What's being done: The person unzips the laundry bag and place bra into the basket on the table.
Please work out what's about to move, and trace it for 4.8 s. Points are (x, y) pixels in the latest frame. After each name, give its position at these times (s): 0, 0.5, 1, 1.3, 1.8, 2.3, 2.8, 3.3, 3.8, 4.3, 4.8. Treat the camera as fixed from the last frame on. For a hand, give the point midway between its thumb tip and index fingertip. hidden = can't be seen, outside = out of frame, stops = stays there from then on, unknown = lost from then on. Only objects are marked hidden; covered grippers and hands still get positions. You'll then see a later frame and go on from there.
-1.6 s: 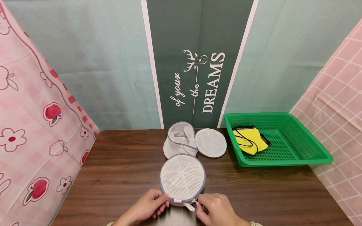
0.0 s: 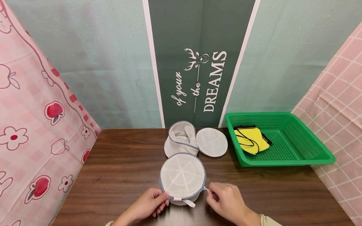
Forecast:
right hand: (217, 198) (220, 193) (220, 189) (221, 187) (221, 186) (219, 183) (221, 182) (220, 183) (221, 187) (222, 195) (220, 200)

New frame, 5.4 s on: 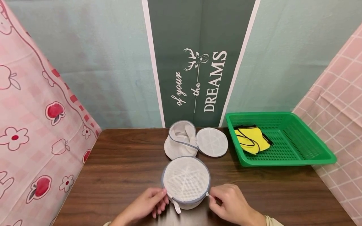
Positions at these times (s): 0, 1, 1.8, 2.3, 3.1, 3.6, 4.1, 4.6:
left hand: (170, 202) (181, 208) (193, 211) (193, 211) (189, 210) (188, 211) (186, 212) (184, 212)
right hand: (219, 203) (215, 207) (211, 210) (204, 214) (203, 214) (205, 212) (210, 210) (213, 207)

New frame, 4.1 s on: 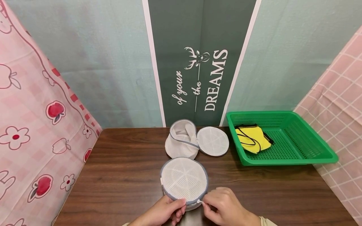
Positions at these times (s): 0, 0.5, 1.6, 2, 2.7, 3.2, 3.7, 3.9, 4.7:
right hand: (210, 209) (213, 207) (219, 194) (221, 191) (222, 184) (222, 182) (222, 182) (223, 183) (225, 189)

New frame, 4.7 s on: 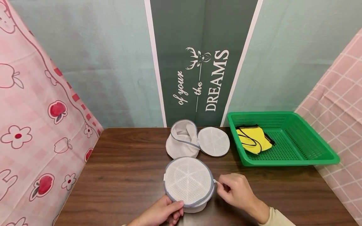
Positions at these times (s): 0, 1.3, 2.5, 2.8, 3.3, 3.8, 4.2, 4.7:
left hand: (185, 213) (181, 204) (184, 210) (187, 213) (181, 207) (185, 208) (190, 212) (191, 212)
right hand: (226, 190) (222, 202) (215, 208) (215, 209) (210, 212) (207, 213) stops

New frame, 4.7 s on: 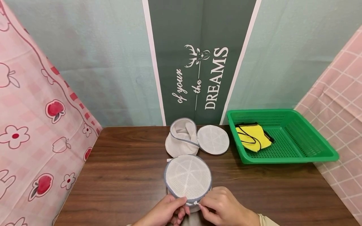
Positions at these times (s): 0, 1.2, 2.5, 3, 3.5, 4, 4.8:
left hand: (191, 210) (187, 212) (184, 214) (183, 213) (183, 213) (183, 214) (181, 215)
right hand: (206, 211) (210, 209) (215, 203) (218, 198) (221, 195) (222, 192) (224, 189)

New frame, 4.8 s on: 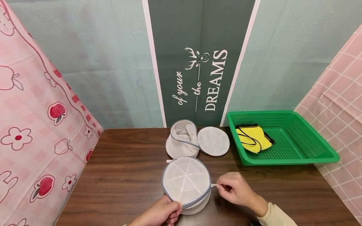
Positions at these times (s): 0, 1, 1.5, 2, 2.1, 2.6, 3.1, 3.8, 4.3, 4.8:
left hand: (181, 217) (180, 218) (181, 217) (181, 217) (181, 217) (179, 213) (177, 206) (173, 194) (177, 202) (177, 198)
right hand: (223, 190) (223, 182) (223, 180) (223, 177) (223, 177) (226, 182) (229, 189) (223, 199) (224, 198) (219, 208)

